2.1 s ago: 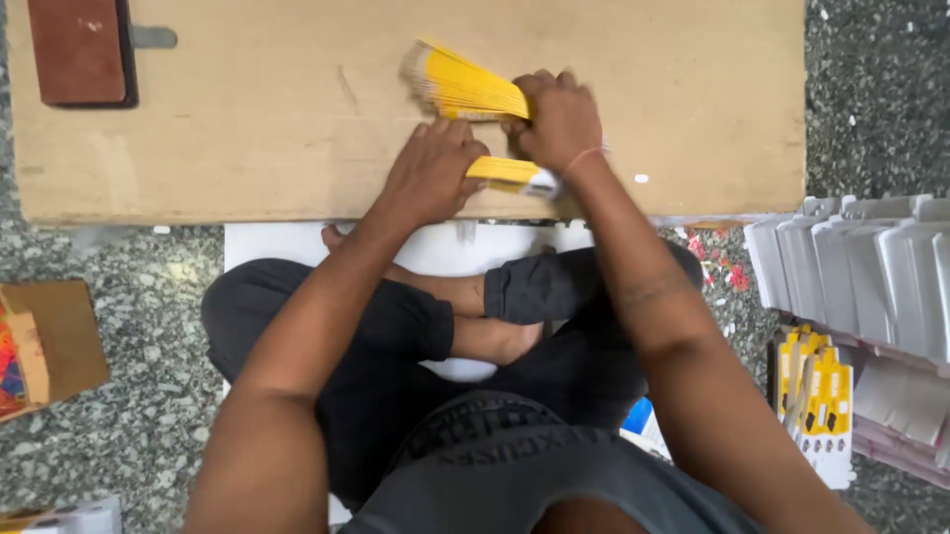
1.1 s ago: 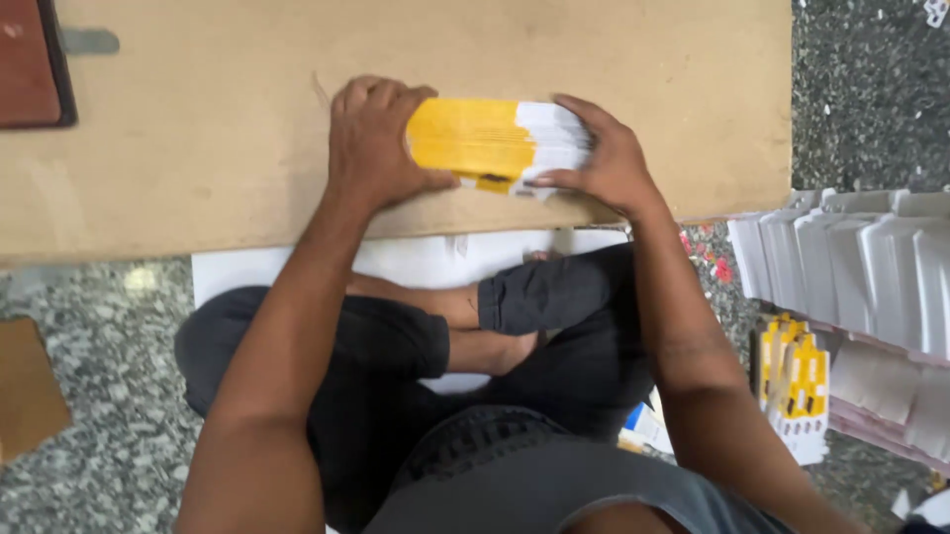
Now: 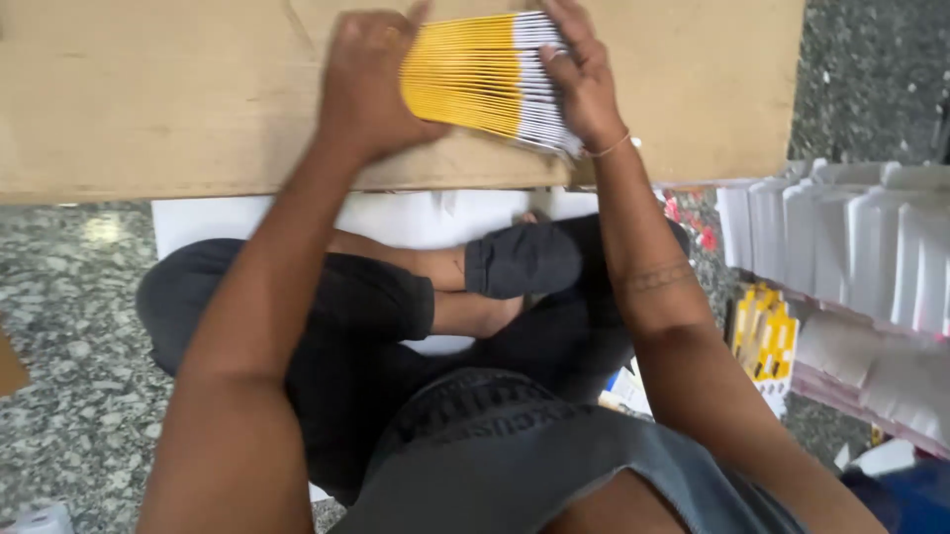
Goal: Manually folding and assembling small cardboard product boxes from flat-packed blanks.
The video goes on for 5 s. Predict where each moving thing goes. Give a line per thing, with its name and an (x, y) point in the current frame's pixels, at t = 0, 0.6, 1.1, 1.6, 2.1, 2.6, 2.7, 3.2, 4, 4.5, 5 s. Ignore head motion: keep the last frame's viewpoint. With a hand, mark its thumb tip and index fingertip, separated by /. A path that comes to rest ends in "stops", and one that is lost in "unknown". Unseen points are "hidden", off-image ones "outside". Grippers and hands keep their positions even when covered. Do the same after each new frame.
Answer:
stack of yellow and white box blanks: (475, 77) (492, 117) (485, 108) (497, 115) (463, 125) (464, 110) (459, 106) (482, 101) (526, 65) (461, 204) (447, 188)
small stack of yellow and white box blanks: hidden hidden hidden hidden hidden hidden hidden (63, 457) (418, 34) hidden hidden
left hand: (447, 138)/(429, 18) (460, 137)/(455, 60) (465, 137)/(459, 76) (320, 227)/(292, 204) (296, 479)/(277, 448) (280, 472)/(257, 444) (273, 466)/(249, 439) (86, 507)/(51, 500) (410, 103)/(367, 74) (398, 201)/(416, 181) (414, 224)/(398, 165)
right hand: (543, 76)/(547, 25) (556, 106)/(565, 61) (495, 158)/(522, 92) (505, 180)/(547, 119) (484, 169)/(521, 116) (480, 167)/(518, 112) (478, 165)/(517, 109) (496, 154)/(532, 102) (524, 123)/(572, 94) (508, 194)/(525, 138) (500, 244)/(478, 205)

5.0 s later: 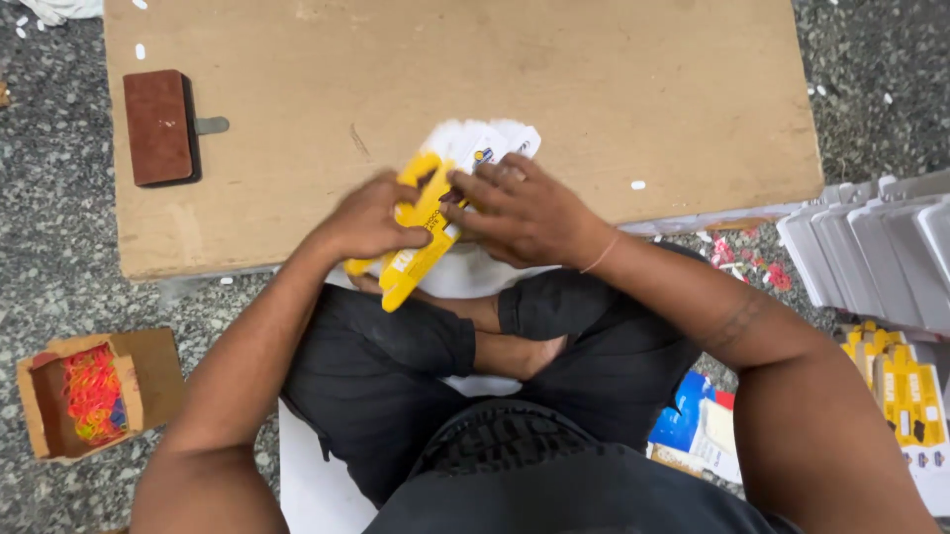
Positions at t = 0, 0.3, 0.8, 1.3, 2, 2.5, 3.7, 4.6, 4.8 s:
stack of yellow and white box blanks: (441, 208) (472, 167) (448, 168) (452, 164) (453, 172) (462, 197) (471, 199) stops
left hand: (425, 240)/(415, 201) (460, 222)/(462, 142) (454, 224)/(411, 136) (452, 208)/(420, 134) (483, 192)/(405, 144) (485, 201)/(407, 142) (484, 202)/(415, 150) (476, 208)/(417, 152) (471, 208)/(421, 152)
right hand: (484, 244)/(449, 210) (460, 209)/(453, 112) (479, 201)/(461, 123) (493, 210)/(468, 135) (487, 224)/(492, 185) (488, 211)/(486, 185) (490, 207)/(501, 184) (491, 211)/(494, 191) (485, 211)/(488, 194)

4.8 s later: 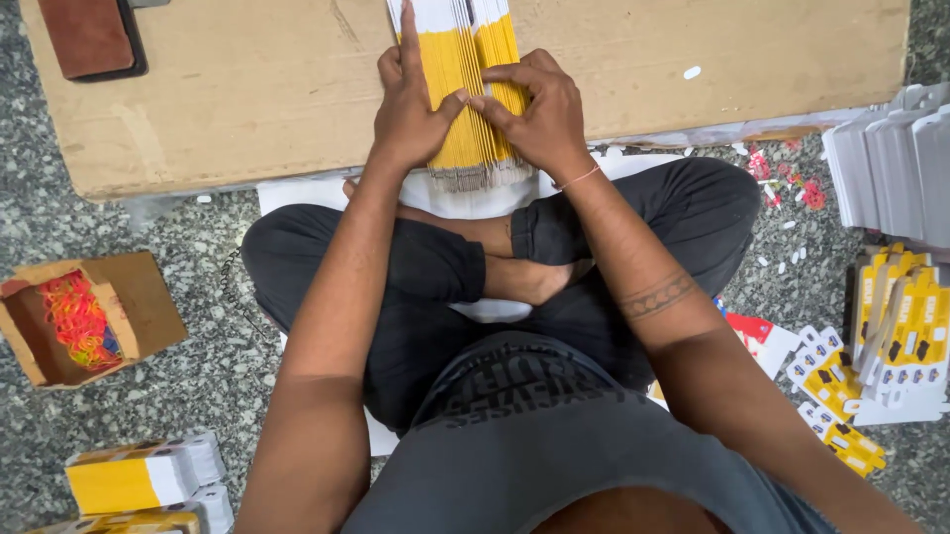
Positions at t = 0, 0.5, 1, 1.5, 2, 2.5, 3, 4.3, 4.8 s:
stack of yellow and white box blanks: (463, 83) (461, 86) (464, 87) (463, 85) (464, 86) (466, 86) (466, 86) outside (552, 67)
left hand: (462, 93)/(397, 10) (451, 101)/(397, 15) (448, 103)/(397, 18) (449, 100)/(400, 19) (443, 113)/(405, 19) (435, 120)/(406, 19) (430, 125)/(413, 19) (379, 164)/(344, 115) unknown
right hand: (481, 99)/(485, 75) (466, 107)/(478, 83) (471, 104)/(472, 87) (458, 118)/(475, 83) (448, 123)/(469, 92) (437, 125)/(458, 91) (460, 120)/(452, 97) (533, 66)/outside (543, 98)/(550, 49)

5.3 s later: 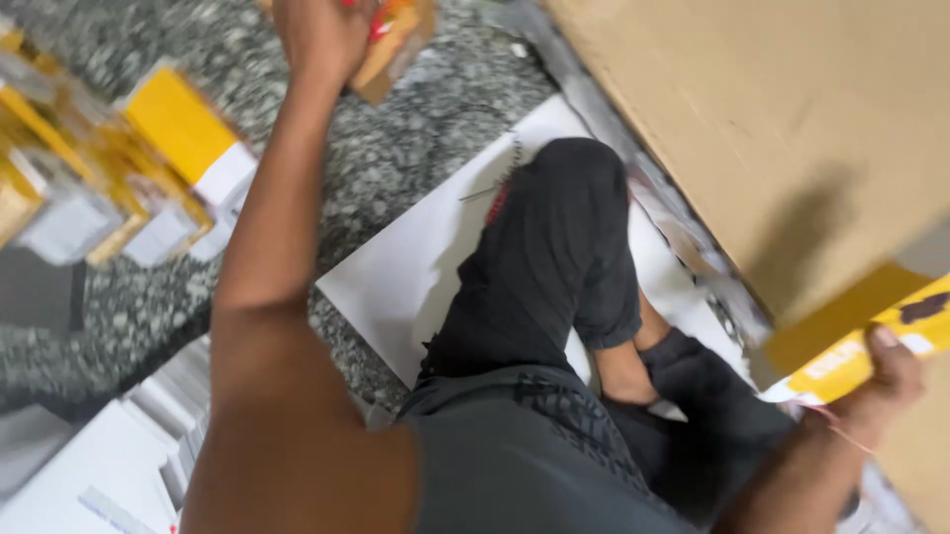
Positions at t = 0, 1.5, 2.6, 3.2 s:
stack of yellow and white box blanks: (861, 334) (696, 372) (834, 270) (819, 246)
left hand: outside (763, 123)/(760, 141) (776, 252)/(907, 227) (770, 232)/(866, 197)
right hand: (873, 340)/(878, 303) (693, 446)/(728, 341) (783, 303)/(892, 280) (777, 324)/(794, 322)

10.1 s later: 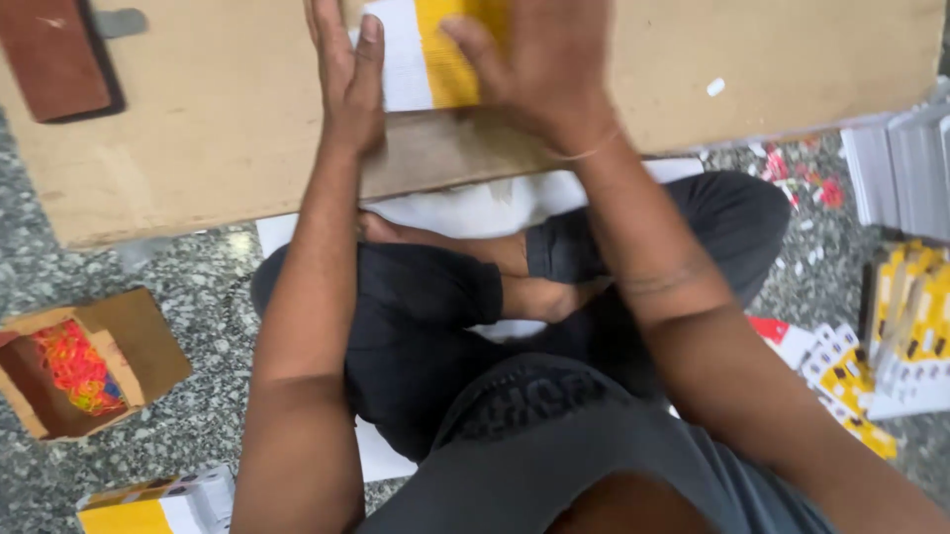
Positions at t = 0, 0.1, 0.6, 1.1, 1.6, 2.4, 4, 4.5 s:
stack of yellow and white box blanks: (438, 53) (453, 47) (472, 55) (481, 41) (526, 297) (478, 288) hidden hidden
left hand: (386, 33)/outside (405, 47)/outside (446, 55)/outside (325, 37)/(303, 25) (425, 272)/(459, 258) (486, 333)/(474, 271) (509, 219)/(475, 162) (417, 250)/(367, 208)

